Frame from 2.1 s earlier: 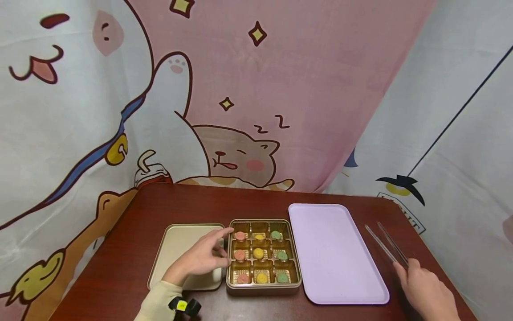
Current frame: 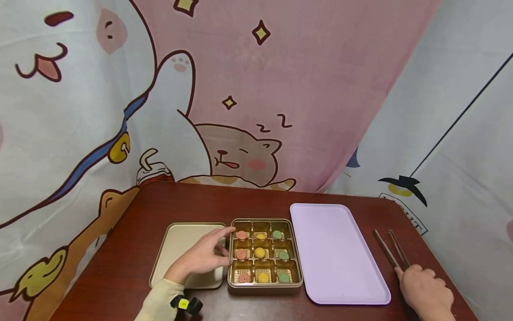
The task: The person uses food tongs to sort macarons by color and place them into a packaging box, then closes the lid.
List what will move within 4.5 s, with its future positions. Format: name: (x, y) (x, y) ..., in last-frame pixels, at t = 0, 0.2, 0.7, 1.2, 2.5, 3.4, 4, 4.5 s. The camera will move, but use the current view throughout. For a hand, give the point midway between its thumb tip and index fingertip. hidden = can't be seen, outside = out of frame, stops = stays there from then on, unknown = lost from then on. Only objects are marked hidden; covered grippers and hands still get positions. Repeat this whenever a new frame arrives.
metal food tongs: (402, 264) (403, 263) (415, 270) stops
left hand: (239, 245) (239, 245) (239, 243) (231, 237) (172, 245) (175, 248) (167, 243) (165, 237)
right hand: (416, 280) (416, 280) (399, 257) (347, 238) (251, 233) (236, 236) stops

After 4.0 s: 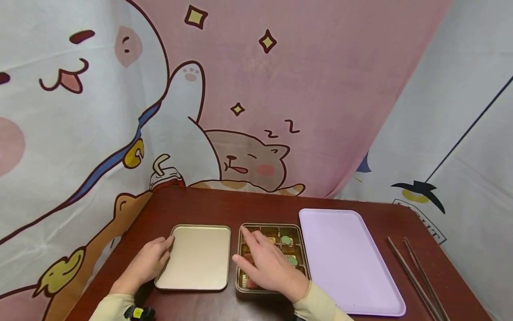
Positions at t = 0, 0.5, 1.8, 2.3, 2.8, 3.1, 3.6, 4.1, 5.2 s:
square gold tin lid: (195, 257) (194, 252) (234, 253) (262, 258) (271, 258) (272, 254) (275, 236) (271, 246) (273, 253)
left hand: (177, 246) (175, 240) (211, 238) (237, 243) (246, 245) (242, 243) (242, 244) (250, 228) (247, 234)
right hand: (243, 241) (242, 242) (274, 247) (301, 254) (308, 254) (312, 250) (316, 251) (311, 229) (302, 234)

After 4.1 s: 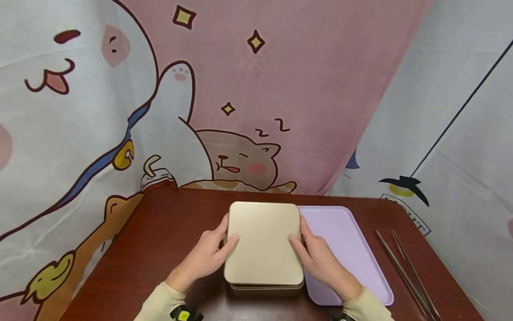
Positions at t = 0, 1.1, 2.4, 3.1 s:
left hand: (242, 226) (239, 233) (247, 227) (259, 233)
right hand: (302, 225) (294, 231) (289, 229) (280, 234)

